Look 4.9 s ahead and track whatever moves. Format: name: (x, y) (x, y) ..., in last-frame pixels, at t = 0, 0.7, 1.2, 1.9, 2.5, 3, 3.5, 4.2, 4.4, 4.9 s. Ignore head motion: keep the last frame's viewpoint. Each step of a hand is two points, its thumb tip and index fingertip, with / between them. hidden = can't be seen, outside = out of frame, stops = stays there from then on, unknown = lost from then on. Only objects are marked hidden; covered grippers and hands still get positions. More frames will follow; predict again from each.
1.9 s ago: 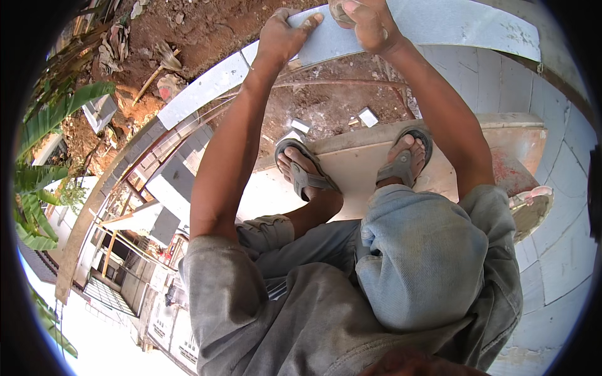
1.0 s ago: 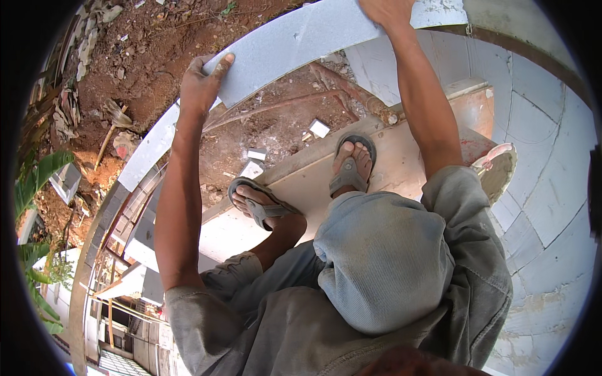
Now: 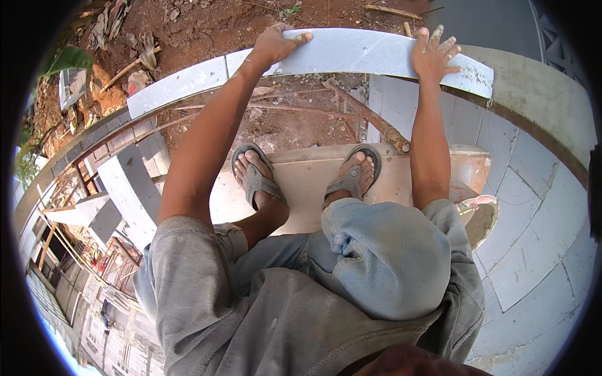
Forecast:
long white concrete block: (376, 52) (354, 52) (354, 52) (354, 52) (354, 52) (354, 52) (354, 52) (321, 61) (317, 60) (312, 63)
claw hammer: hidden hidden hidden (131, 224) (124, 251) (74, 195) (296, 197) (244, 102) (259, 90) (257, 94)
left hand: (311, 31)/(289, 31) (154, 184)/(143, 180) (190, 190)/(187, 189) (129, 217)/(130, 217) (113, 239)/(112, 238) (89, 235)/(86, 237) (275, 206)/(288, 188) (323, 50)/(325, 34) stops
right hand: (422, 32)/(441, 28) (367, 26)/(398, 10) (403, 33)/(453, 28) (463, 55)/(517, 26) (302, 25)/outside (138, 183)/(161, 182) (296, 153)/(290, 160) (243, 110)/(254, 108) (251, 102)/(263, 101) (256, 104)/(268, 99)

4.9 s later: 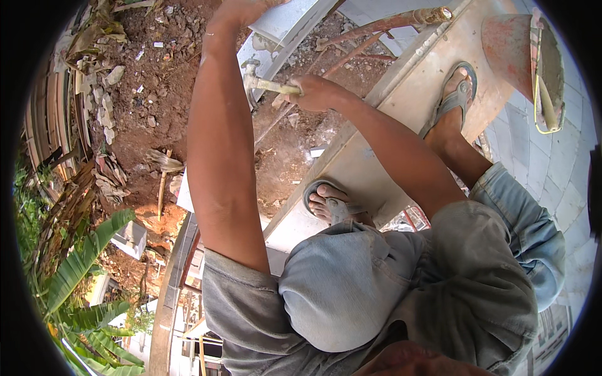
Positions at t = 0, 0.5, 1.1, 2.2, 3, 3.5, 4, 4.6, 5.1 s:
long white concrete block: (296, 15) (291, 16) (291, 15) (292, 16) (294, 14) outside outside outside outside
claw hammer: (280, 88) (283, 80) (282, 88) (286, 83) (284, 91) (330, 91) (296, 76) stops
left hand: outside outside outside outside outside outside/(225, 6) outside/(231, 4) outside/(236, 3) outside/(244, 5)
right hand: (288, 96)/(294, 84) (289, 92)/(296, 77) (295, 96)/(299, 89) (290, 94)/(298, 81) (291, 101)/(296, 98) (327, 90)/(316, 95) (309, 63)/(294, 74) stops

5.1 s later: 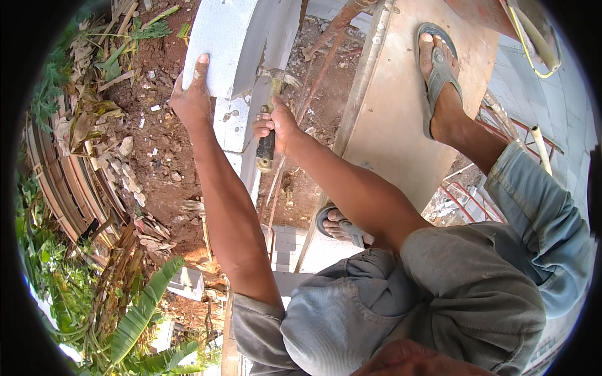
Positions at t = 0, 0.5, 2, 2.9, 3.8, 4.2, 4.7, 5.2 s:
long white concrete block: (230, 38) (236, 23) outside outside outside (258, 13) (259, 14) outside
claw hammer: (271, 111) (275, 110) (317, 6) outside (344, 50) (263, 149) (258, 143) (527, 157)
left hand: (206, 56)/(195, 70) (213, 53)/(205, 63) (211, 49)/(196, 62) (221, 35)/(201, 56) (223, 30)/(207, 50) (246, 31)/(218, 42) (245, 28)/(216, 42) (238, 109)/(217, 113)
right hand: (277, 95)/(266, 111) (281, 91)/(272, 108) (317, 6)/(309, 16) outside (343, 78)/(361, 77) (284, 156)/(291, 145) (278, 150)/(282, 140) (536, 139)/(535, 118)

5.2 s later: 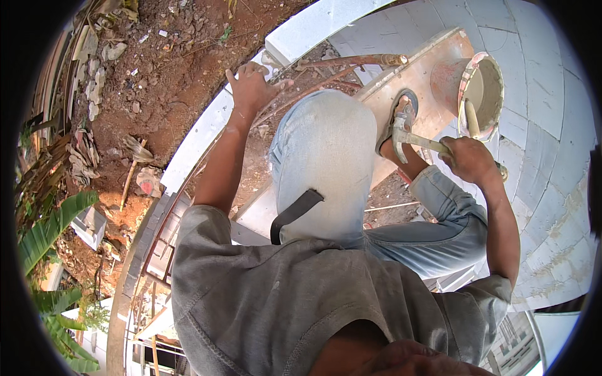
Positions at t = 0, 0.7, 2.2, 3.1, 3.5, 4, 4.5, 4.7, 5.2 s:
claw hammer: (435, 147) (411, 131) (403, 140) stops
wooden-handled trowel: (471, 115) (471, 115) (471, 115) (498, 137) (493, 134) (491, 137) (531, 184) (527, 175) (450, 166)
reddish mortar bucket: (470, 92) (470, 92) (470, 92) (477, 96) (480, 99) (483, 100) (494, 115) (494, 115) (488, 110)
left hand: (287, 71)/(264, 64) (231, 120)/(231, 125) (134, 254)/(136, 252) (441, 110)/(453, 110) (439, 119)/(451, 121) (441, 117)/(451, 118) (495, 64)/(498, 56) (467, 30)/(444, 12) (457, 78)/(450, 79)
right hand: (446, 159)/(449, 151) (417, 153)/(423, 143) (509, 120)/(513, 125) (483, 153)/(493, 155) (479, 150)/(488, 147) (475, 143)/(477, 147) (525, 179)/(515, 180) (520, 174)/(509, 169) (432, 185)/(447, 178)

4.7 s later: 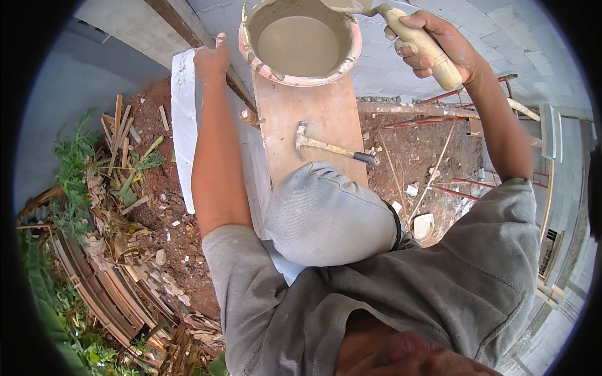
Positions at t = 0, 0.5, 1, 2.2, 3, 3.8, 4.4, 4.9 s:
wooden-handled trowel: (386, 13) (389, 103) (375, 84) (222, 146) (241, 147) (224, 130) (248, 204) (241, 200)
reddish mortar bucket: (299, 42) (300, 45) (294, 60) (298, 69) stops
left hand: (220, 36)/(206, 53) (271, 65)/(277, 67) (270, 58)/(278, 62) (185, 300)/(190, 294) (190, 293)/(193, 287) (195, 292)/(197, 288) (203, 304)/(202, 299) (209, 307)/(207, 301)
right hand: (398, 18)/(389, 36) (402, 136)/(404, 112) (398, 88)/(389, 107) (216, 142)/(215, 145) (236, 147)/(237, 153) (217, 130)/(219, 136) (244, 205)/(244, 213) (237, 198)/(238, 209)

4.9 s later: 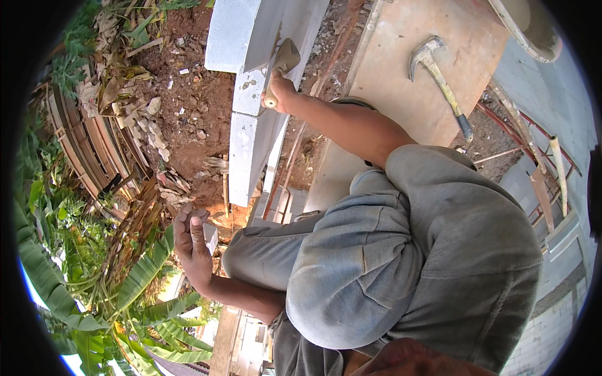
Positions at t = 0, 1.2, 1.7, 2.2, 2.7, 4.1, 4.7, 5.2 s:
wooden-handled trowel: (279, 73) (283, 34) (557, 64) (517, 164) (295, 62) (274, 60) (277, 75) (271, 54)
left hand: (192, 219)/(191, 206) (198, 205)/(194, 191) (194, 205)/(189, 188) (195, 202)/(192, 185) (199, 216)/(192, 198) (210, 193)/(206, 181) (210, 189)/(206, 179) (213, 186)/(209, 175)
right hand: (275, 69)/(270, 81) (277, 30)/(275, 37) (553, 107)/(535, 70) (500, 189)/(518, 175) (285, 58)/(286, 65) (267, 57)/(259, 66) (278, 74)/(267, 86) (265, 46)/(255, 56)

